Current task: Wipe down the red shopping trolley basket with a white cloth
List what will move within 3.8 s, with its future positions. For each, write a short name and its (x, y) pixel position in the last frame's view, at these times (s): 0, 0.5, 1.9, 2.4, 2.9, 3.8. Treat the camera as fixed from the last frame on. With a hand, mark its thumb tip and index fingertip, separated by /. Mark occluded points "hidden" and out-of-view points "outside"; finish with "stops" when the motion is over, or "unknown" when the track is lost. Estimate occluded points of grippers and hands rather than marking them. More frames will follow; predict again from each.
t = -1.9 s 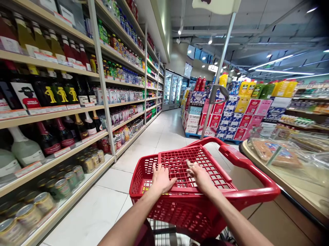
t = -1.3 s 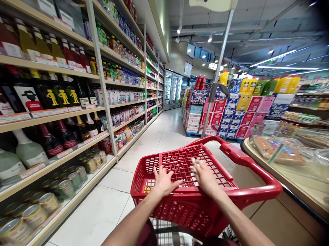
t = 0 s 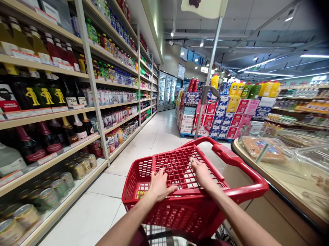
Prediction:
white cloth: (193, 163) (178, 174) (205, 168) (193, 164) (185, 178) (197, 183)
left hand: (177, 187)/(168, 180) (176, 187)/(168, 180) (177, 186)/(170, 172) (176, 185)/(171, 173) (173, 177)/(170, 170) (173, 181)/(171, 174)
right hand: (191, 166)/(185, 163) (182, 179)/(175, 175) (205, 166)/(204, 169) (192, 165)/(187, 167) (190, 180)/(182, 181) (201, 189)/(195, 182)

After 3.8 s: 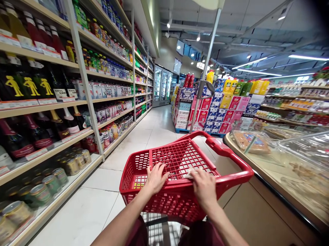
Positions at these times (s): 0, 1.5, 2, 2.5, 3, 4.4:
red shopping trolley: (178, 176) (181, 174) (179, 173) (180, 173) (177, 177) (177, 162)
white cloth: (191, 173) (174, 166) (163, 171) (177, 170) (195, 169) (191, 156)
left hand: (169, 172)/(167, 165) (157, 171)/(153, 161) (160, 171)/(158, 159) (160, 172)/(157, 159) (157, 173)/(155, 161) (156, 176)/(160, 170)
right hand: (195, 178)/(190, 172) (174, 171)/(172, 172) (169, 163)/(168, 163) unknown

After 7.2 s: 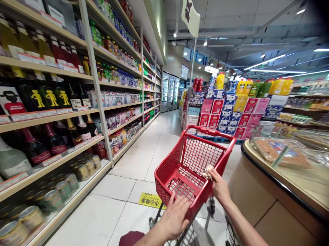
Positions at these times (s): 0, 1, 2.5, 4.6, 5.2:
red shopping trolley: (191, 171) (190, 162) stops
white cloth: (208, 171) (192, 184) (204, 200) hidden (212, 188)
left hand: (185, 213)/(186, 198) (180, 206)/(185, 186) (172, 201)/(181, 188) (177, 203)/(180, 186) (178, 202)/(181, 185)
right hand: (211, 179)/(205, 170) (197, 196)/(191, 186) (207, 209)/(201, 205) unknown

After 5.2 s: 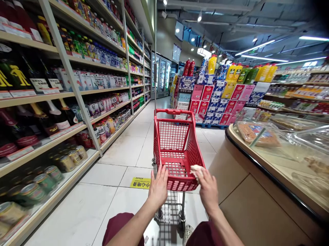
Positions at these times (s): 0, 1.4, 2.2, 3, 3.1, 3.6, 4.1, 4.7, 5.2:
red shopping trolley: (176, 149) (179, 150) (181, 150) (181, 149) (181, 149) (181, 149) (182, 148) stops
white cloth: (196, 170) (184, 171) (200, 168) (188, 169) (180, 168) (183, 170) (195, 168) (183, 170) (193, 171)

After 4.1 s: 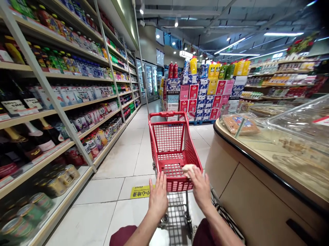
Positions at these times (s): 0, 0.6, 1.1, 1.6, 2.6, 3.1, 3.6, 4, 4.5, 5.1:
white cloth: (189, 169) (177, 173) (187, 172) (179, 174) (199, 177) (180, 192) (191, 178) (199, 175) (195, 191) (176, 187)
right hand: (192, 182)/(184, 172) (190, 184)/(181, 175) (189, 186)/(181, 175) (191, 186)/(182, 175) (206, 194)/(197, 183) (188, 201)/(178, 192) (199, 197)/(189, 186) (208, 195)/(198, 182) (206, 199)/(196, 186) (182, 199)/(173, 189)

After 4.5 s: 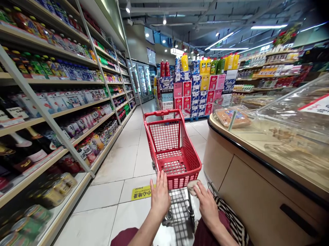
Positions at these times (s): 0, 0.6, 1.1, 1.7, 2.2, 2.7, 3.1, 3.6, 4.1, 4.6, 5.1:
red shopping trolley: (171, 149) (171, 148) (169, 144) (172, 146) (154, 169) (150, 170) (145, 171) (143, 172) (146, 178) (142, 185) (145, 199)
white cloth: (193, 186) (174, 185) (190, 168) (210, 152) (216, 171) (202, 177) (204, 163) (181, 164) (170, 168) (137, 178) (137, 179)
left hand: (163, 193)/(166, 173) (164, 192)/(166, 174) (165, 168)/(166, 172) (198, 173)/(194, 170) (180, 176)/(177, 177) (171, 175)/(174, 176) (166, 179)/(167, 169) (162, 187)/(161, 171) (151, 197)/(150, 177) (85, 205)/(91, 181) (88, 215)/(87, 187)
right hand: (204, 193)/(193, 181) (181, 196)/(171, 187) (192, 175)/(189, 168) (213, 160)/(209, 156) (223, 188)/(211, 172) (212, 189)/(201, 177) (206, 172)/(199, 161) (190, 173)/(180, 163) (184, 179)/(173, 169) (140, 185)/(129, 175) (145, 187)/(135, 178)

